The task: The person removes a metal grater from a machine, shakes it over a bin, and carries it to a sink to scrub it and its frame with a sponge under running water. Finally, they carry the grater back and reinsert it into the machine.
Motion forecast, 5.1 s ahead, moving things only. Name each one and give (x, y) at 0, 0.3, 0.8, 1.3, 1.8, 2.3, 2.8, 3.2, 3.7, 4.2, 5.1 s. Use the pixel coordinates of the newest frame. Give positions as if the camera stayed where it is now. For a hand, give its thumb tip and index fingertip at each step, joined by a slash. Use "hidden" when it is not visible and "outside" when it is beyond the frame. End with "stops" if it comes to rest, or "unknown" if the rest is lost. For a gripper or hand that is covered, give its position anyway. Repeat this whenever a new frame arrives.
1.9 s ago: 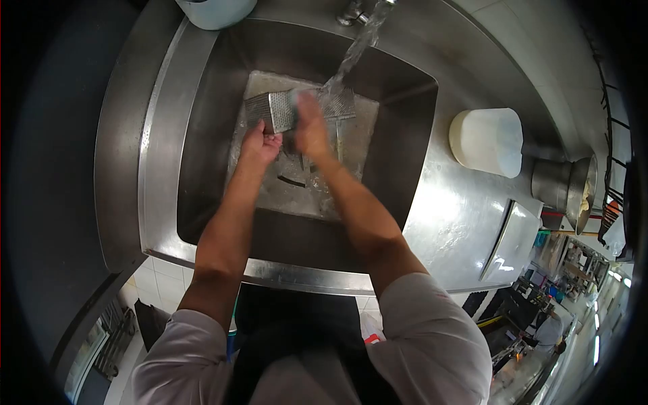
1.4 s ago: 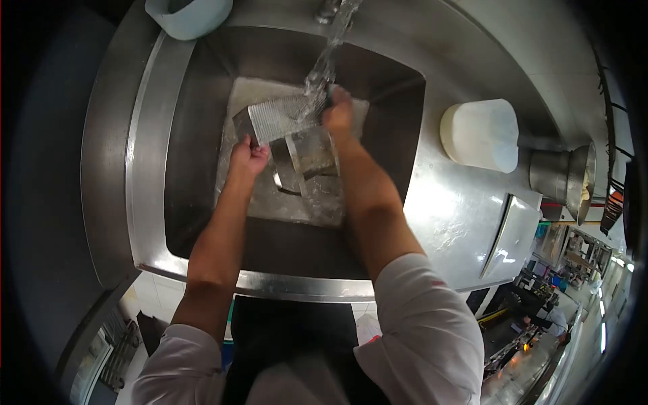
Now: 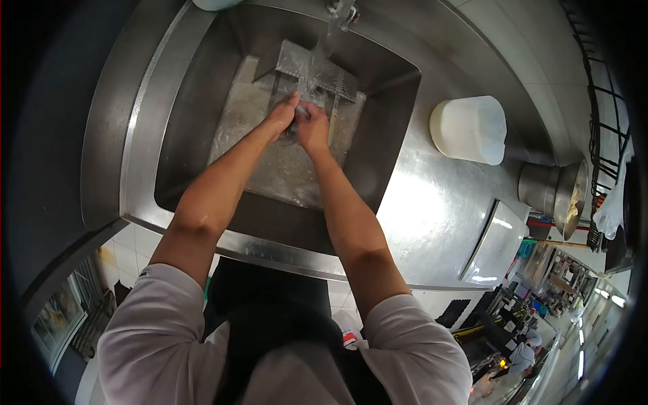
metal grater with frame: (307, 83) (304, 104) (315, 99) (319, 94) (320, 101) (315, 104) stops
green and pale blue sponge: (302, 108) (313, 103) (303, 117) (290, 112) (312, 116) (325, 127) (306, 123) (299, 119) (293, 124) (411, 107) (394, 109)
left hand: (295, 94)/(294, 98) (295, 128)/(293, 116) (290, 133)/(295, 120) (276, 107)/(288, 112) (284, 110)/(291, 113) (288, 115)/(287, 120) (286, 117)/(284, 120) (285, 115)/(286, 120) (284, 113)/(287, 118) (288, 110)/(285, 109) (322, 151)/(316, 151)
right hand: (300, 116)/(301, 104) (314, 110)/(318, 99) (306, 121)/(301, 115) (296, 118)/(291, 108) (321, 122)/(314, 114) (328, 134)/(325, 124) (311, 132)/(312, 130) (302, 119)/(297, 110) (299, 128)/(295, 120) (421, 117)/(416, 96) (473, 121)/(468, 109)

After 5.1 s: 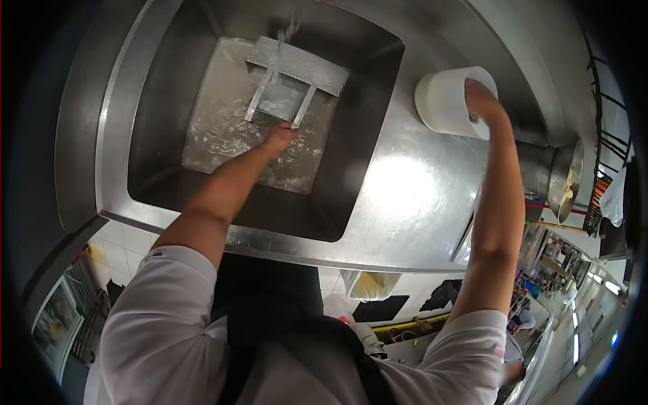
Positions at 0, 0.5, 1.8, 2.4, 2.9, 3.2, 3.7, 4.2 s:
metal grater with frame: (290, 81) (282, 75) (283, 90) (287, 76) (274, 73) (276, 73) (268, 72) (268, 71)
green and pale blue sponge: (373, 76) (362, 78) (307, 47) (288, 91) (272, 72) (279, 72) (293, 72) (270, 65)
left hand: (301, 130)/(295, 131) (310, 94)/(316, 97) (277, 51)/(279, 60) (268, 57)/(271, 66) (245, 63)/(256, 73) (243, 63)/(254, 76) (243, 61)/(254, 78) (245, 62)/(259, 75)
right hand: (462, 94)/(457, 83) (381, 83)/(372, 65) (311, 52)/(307, 40) (283, 91)/(291, 90) (265, 74)/(277, 73) (272, 71)/(273, 69) (277, 86)/(280, 81) (267, 72)/(273, 65)

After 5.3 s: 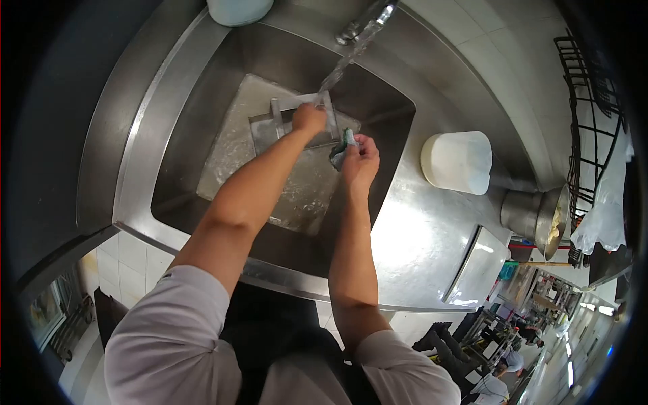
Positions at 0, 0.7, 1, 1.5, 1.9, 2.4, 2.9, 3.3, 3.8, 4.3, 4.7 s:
metal grater with frame: (294, 122) (320, 129) (319, 131) (312, 129) (317, 128) (312, 125) (299, 123) (289, 129) (288, 130) (297, 138) (316, 115)
green and pale blue sponge: (342, 150) (352, 141) (313, 108) (317, 109) (314, 110) (337, 98) (315, 128) (351, 128) (472, 159) (486, 156) (333, 120)
left hand: (319, 108)/(316, 107) (314, 96)/(317, 109) (289, 93)/(292, 111) (289, 92)/(293, 112) (292, 97)/(294, 117) (316, 88)/(323, 91) (298, 78)/(300, 82) (291, 82)/(297, 79) (286, 133)/(279, 130) (310, 113)/(299, 119) (304, 74)/(304, 89)
right hand: (353, 149)/(354, 139) (362, 144)/(362, 135) (325, 114)/(320, 105) (319, 110)/(319, 102) (321, 117)/(321, 108) (343, 104)/(341, 93) (321, 129)/(325, 117) (361, 126)/(361, 109) (478, 148)/(473, 145) (494, 153)/(490, 138) (345, 123)/(342, 110)

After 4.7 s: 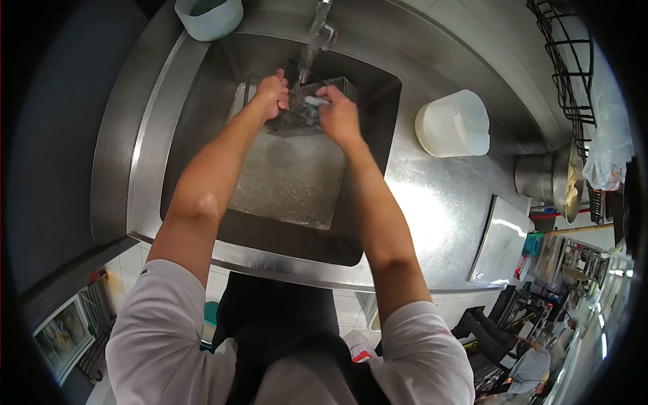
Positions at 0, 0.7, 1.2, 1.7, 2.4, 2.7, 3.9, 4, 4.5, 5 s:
metal grater with frame: (301, 105) (306, 98) (300, 115) (291, 119) (292, 123) (286, 121) (266, 137) (274, 138) (306, 122) (299, 127)
green and pale blue sponge: (314, 105) (296, 109) (313, 91) (290, 80) (315, 92) (309, 128) (309, 124) (313, 129) (334, 129) (302, 108)
left hand: (282, 70)/(283, 83) (275, 69)/(277, 84) (280, 88)/(285, 104) (277, 84)/(280, 101) (308, 91)/(308, 101) (307, 108)/(300, 125) (275, 113)/(273, 126) (271, 94)/(279, 101) (288, 86)/(292, 105) (272, 91)/(275, 109)
right hand: (326, 106)/(321, 94) (307, 110)/(302, 109) (316, 97)/(322, 90) (296, 79)/(297, 73) (321, 99)/(321, 85) (319, 119)/(320, 101) (318, 111)/(312, 107) (323, 117)/(316, 112) (344, 125)/(340, 114) (307, 113)/(305, 107)

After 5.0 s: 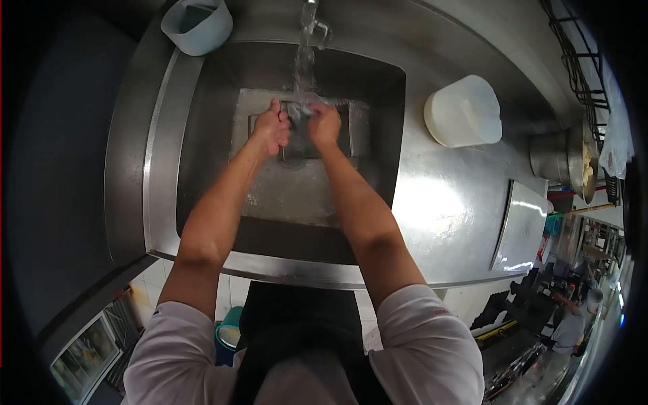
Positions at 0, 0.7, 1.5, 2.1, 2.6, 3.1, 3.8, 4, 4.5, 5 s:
metal grater with frame: (306, 131) (301, 149) (297, 149) (286, 118) (278, 118) (280, 117) (289, 117) (287, 115) (293, 143) (287, 128)
green and pale blue sponge: (307, 110) (446, 117) (472, 101) (296, 99) (293, 121) (305, 97) (308, 96) (328, 110) (302, 113) (292, 93)
left hand: (274, 97)/(279, 116) (285, 123)/(270, 144) (274, 113)/(262, 130) (233, 100)/(232, 120) (227, 103)/(231, 123) (235, 100)/(245, 119) (274, 85)/(279, 87) (308, 81)/(315, 81) (293, 78)/(303, 75) (293, 149)/(290, 145)
right hand: (313, 115)/(310, 109) (467, 111)/(457, 97) (475, 93)/(474, 80) (311, 112)/(303, 97) (305, 126)/(297, 120) (316, 107)/(303, 102) (315, 103)/(311, 92) (328, 110)/(328, 103) (299, 114)/(305, 104) (286, 92)/(291, 83)

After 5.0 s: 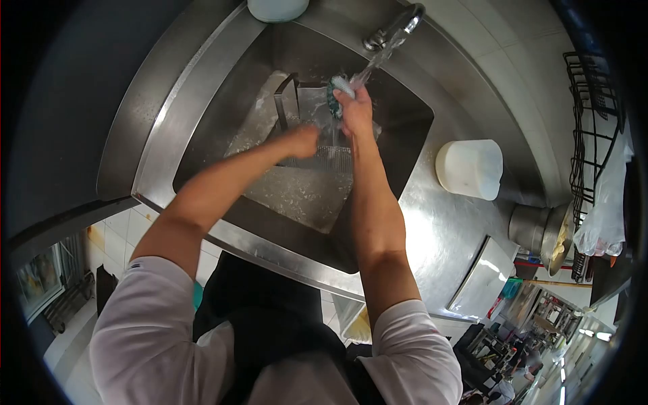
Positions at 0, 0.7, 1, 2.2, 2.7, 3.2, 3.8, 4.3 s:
metal grater with frame: (316, 124) (319, 120) (318, 120) (305, 114) (322, 119) (322, 121) (310, 117) (314, 116)
green and pale blue sponge: (339, 95) (338, 105) (343, 75) (381, 96) (368, 95) (364, 104) hidden hidden
left hand: (314, 144)/(312, 139) (328, 105)/(330, 110) (330, 82)/(340, 98) (288, 97)/(301, 95) (292, 100)/(305, 100) (309, 78)/(323, 93) (304, 129)/(285, 128) (329, 137)/(328, 127)
right hand: (335, 92)/(342, 85) (338, 114)/(336, 104) (341, 83)/(340, 72) (371, 104)/(382, 94) (370, 101)/(364, 99) (364, 105)/(361, 105) (354, 90)/(356, 89) (339, 94)/(343, 95)

